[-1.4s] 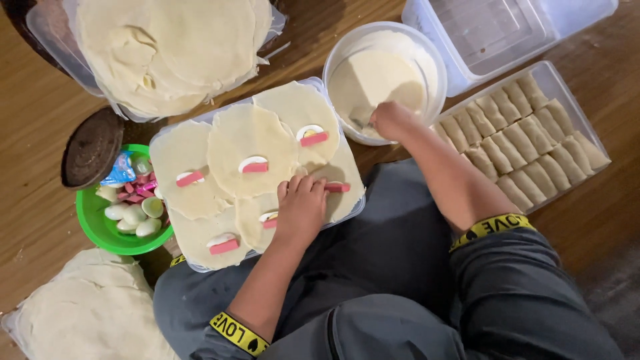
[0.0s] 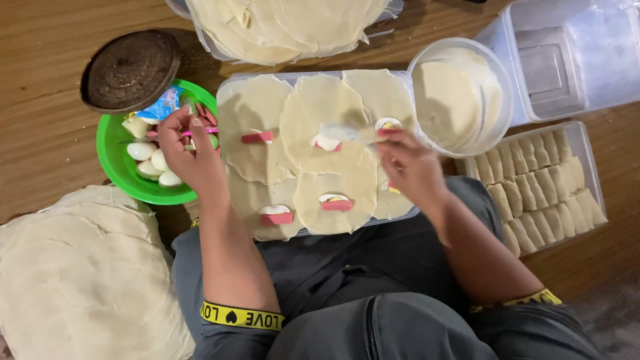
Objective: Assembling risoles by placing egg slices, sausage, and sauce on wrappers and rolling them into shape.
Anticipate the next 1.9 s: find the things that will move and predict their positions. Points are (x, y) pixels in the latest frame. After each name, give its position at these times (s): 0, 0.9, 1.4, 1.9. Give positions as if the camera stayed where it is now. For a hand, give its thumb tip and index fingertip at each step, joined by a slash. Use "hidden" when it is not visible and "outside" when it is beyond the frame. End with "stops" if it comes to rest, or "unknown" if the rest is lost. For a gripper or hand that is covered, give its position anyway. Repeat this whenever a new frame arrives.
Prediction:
metal spoon: (352, 135) (433, 120) (451, 127) (461, 116)
left hand: (194, 120)/(187, 110) (208, 112)/(204, 102) (203, 120)/(199, 111) (202, 120)/(198, 111)
right hand: (383, 152)/(378, 147) (452, 131)/(444, 128) (466, 148)/(459, 148) (482, 138)/(475, 136)

